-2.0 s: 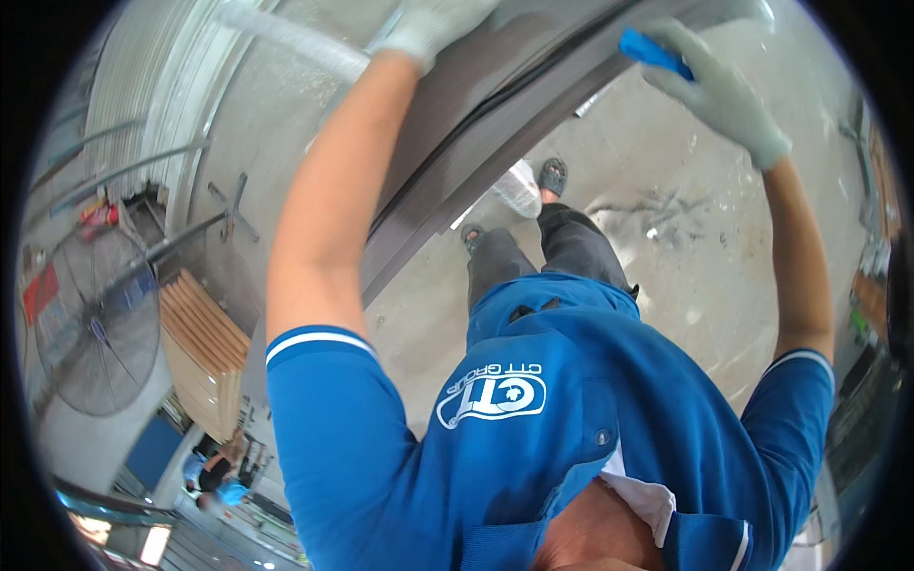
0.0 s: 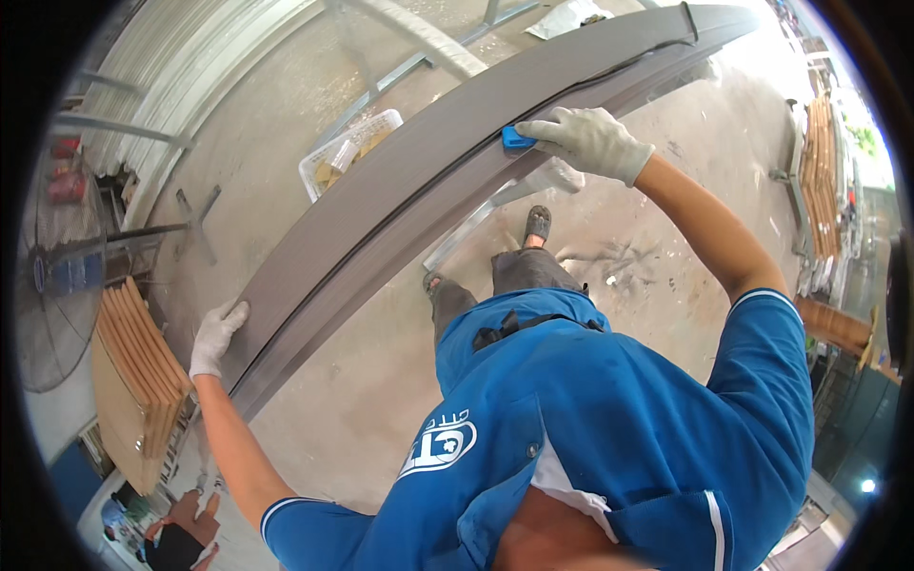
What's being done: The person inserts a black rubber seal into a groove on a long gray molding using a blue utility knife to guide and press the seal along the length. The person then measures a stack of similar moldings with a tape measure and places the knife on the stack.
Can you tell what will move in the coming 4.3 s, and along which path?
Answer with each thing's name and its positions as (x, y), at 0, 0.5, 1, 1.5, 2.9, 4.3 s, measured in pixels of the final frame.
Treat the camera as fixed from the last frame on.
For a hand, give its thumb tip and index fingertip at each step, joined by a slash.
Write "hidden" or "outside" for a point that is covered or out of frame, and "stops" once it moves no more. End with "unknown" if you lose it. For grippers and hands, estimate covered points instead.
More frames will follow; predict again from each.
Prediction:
blue utility knife: (526, 136) (650, 46) (666, 38) (673, 40) (665, 42) (729, 51)
long black rubber seal: (478, 147) (575, 79) (583, 75) (571, 80) (585, 71) (638, 42)
left hand: (256, 295)/(254, 284) (507, 110)/(478, 59) (535, 105)/(516, 52) (532, 109)/(510, 54) (558, 82)/(564, 54) (607, 54)/(614, 37)
right hand: (520, 156)/(497, 142) (638, 50)/(639, 38) (643, 35)/(648, 48) (650, 34)/(657, 46) (646, 31)/(656, 42) (739, 27)/(731, 11)

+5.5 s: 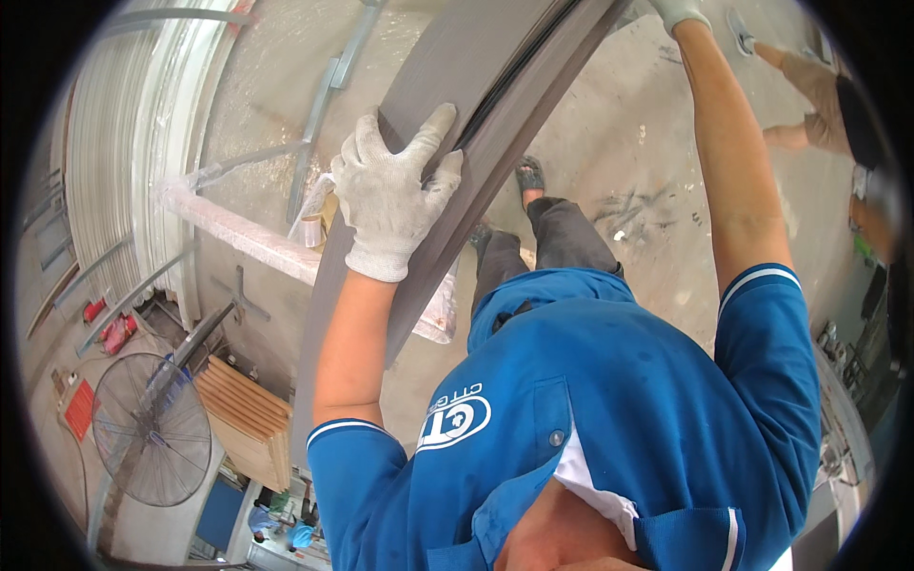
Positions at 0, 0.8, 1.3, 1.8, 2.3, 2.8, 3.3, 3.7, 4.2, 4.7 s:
blue utility knife: hidden hidden hidden outside (367, 344) (488, 130) hidden hidden hidden hidden
long black rubber seal: (488, 103) (521, 46) (481, 106) (440, 176) (426, 192) (429, 189) (445, 136) (508, 29) outside hidden
left hand: (450, 156)/(448, 111) (501, 73)/(507, 32) outside (368, 197)/(358, 175) (351, 222)/(351, 211) (338, 236)/(334, 230) (329, 179)/(310, 166) outside unknown
right hand: outside outside outside (551, 3)/outside (392, 344)/(378, 337) (512, 129)/(489, 111) unknown

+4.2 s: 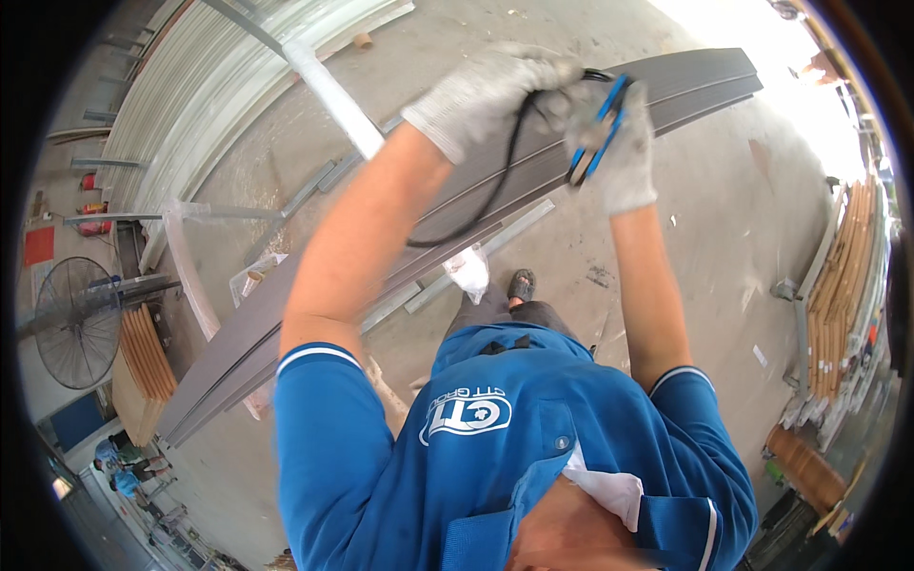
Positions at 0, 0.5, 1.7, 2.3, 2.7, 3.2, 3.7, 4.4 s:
blue utility knife: (600, 128) hidden (763, 83) (767, 90) (727, 76) (718, 80) (681, 95) (665, 107)
long black rubber seal: (464, 228) (583, 98) (510, 173) (534, 176) (551, 156) (516, 165) (505, 171) (477, 181)
left hand: (568, 58)/(576, 84) (604, 82)/(596, 107) (702, 115)/(691, 97) (702, 102)/(691, 101) (697, 83)/(690, 82) (673, 108)/(659, 97) (671, 106)/(664, 103) (655, 119)/(648, 113)

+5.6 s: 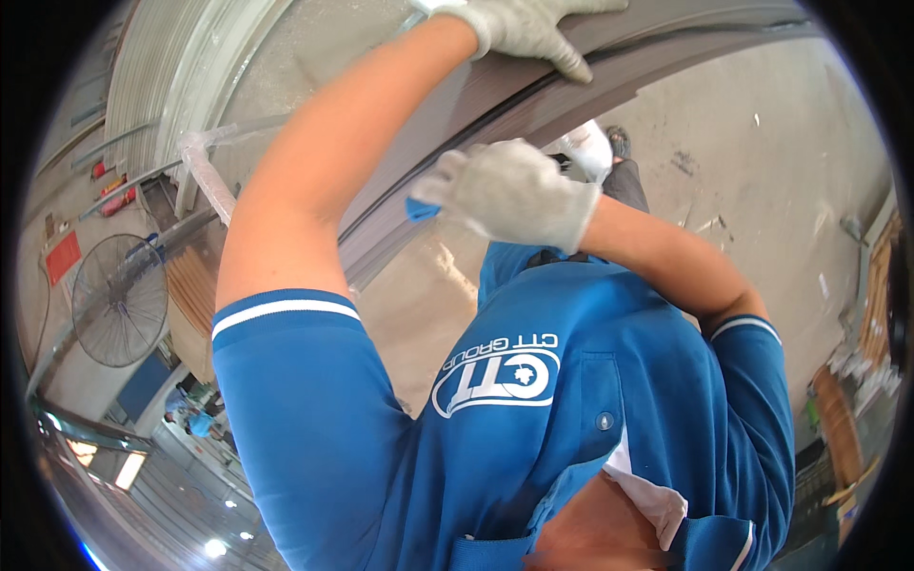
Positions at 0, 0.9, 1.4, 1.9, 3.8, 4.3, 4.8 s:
blue utility knife: (426, 207) (477, 149) (546, 106) (519, 117) (506, 124) (517, 142) (595, 76)
long black rubber seal: (478, 124) (500, 118) (495, 112) (596, 73) (480, 123) (512, 95) (524, 89)
left hand: (583, 76)/outside (598, 71)/outside (611, 54)/outside (678, 46)/(672, 39) unknown
right hand: (462, 205)/(434, 188) (506, 164)/(483, 138) (562, 122)/(548, 95) (550, 128)/(532, 109) (572, 140)/(544, 122) (571, 164)/(552, 144) (644, 95)/(618, 64)

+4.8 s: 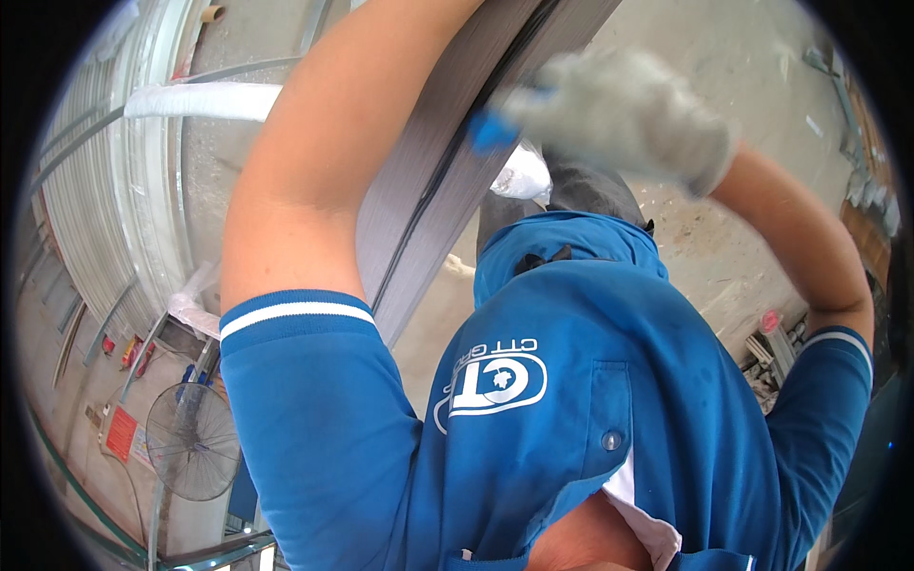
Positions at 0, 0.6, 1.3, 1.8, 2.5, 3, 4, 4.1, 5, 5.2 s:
blue utility knife: (497, 128) (472, 211) (438, 241) (534, 48) (510, 127) outside (514, 117) (529, 101) hidden hidden
long black rubber seal: (436, 183) (434, 196) (428, 228) (441, 186) (438, 185) (452, 153) (480, 136) (482, 137) outside outside
left hand: outside outside (673, 1)/outside outside outside outside unknown
right hand: (557, 121)/(515, 98) (523, 204)/(486, 184) (499, 239)/(474, 225) (566, 71)/(529, 38) (550, 124)/(515, 101) outside (579, 119)/(542, 100) (594, 106)/(555, 87) unknown

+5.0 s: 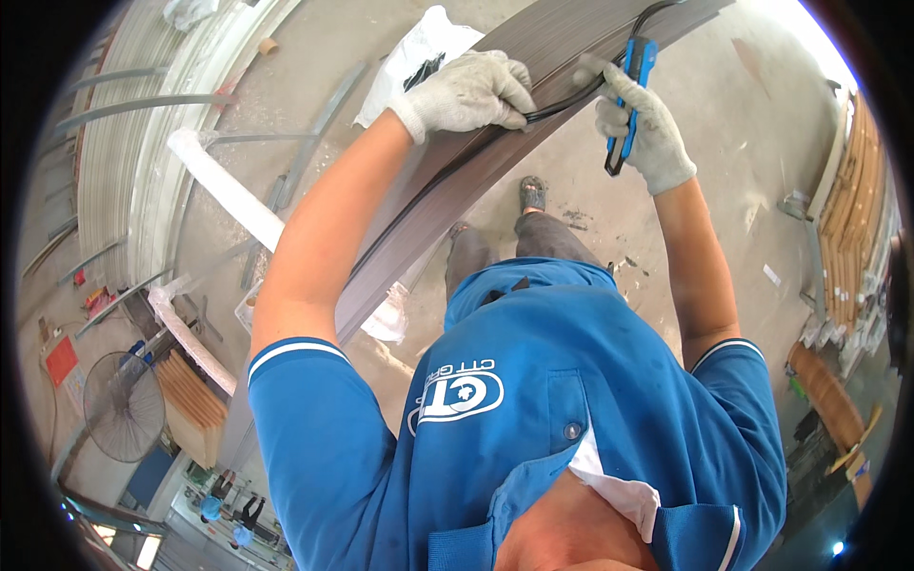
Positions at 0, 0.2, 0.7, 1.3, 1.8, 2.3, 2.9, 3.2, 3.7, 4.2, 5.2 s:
blue utility knife: (628, 103) (693, 65) (676, 24) (679, 26) (678, 28) (679, 28) (705, 46) (746, 35) (750, 11) (738, 6) (737, 1)
long black rubber seal: (421, 193) (417, 197) (431, 188) (499, 130) (423, 200) (459, 166) (500, 127) (504, 123) (524, 101) (470, 152) (487, 138)
left hand: (521, 128)/(526, 117) (520, 128)/(524, 114) (436, 203)/(402, 140) (490, 139)/(489, 89) (414, 217)/(390, 168) (443, 182)/(441, 133) (480, 141)/(480, 91) (469, 149)/(459, 102) (463, 158)/(440, 115) unknown
right hand: (621, 69)/(598, 68) (671, 29)/(653, 17) (638, 19)/(656, 32) (641, 19)/(653, 30) (637, 20)/(648, 35) (639, 24)/(648, 31) (691, 13)/(683, 5) (748, 13)/outside outside outside outside

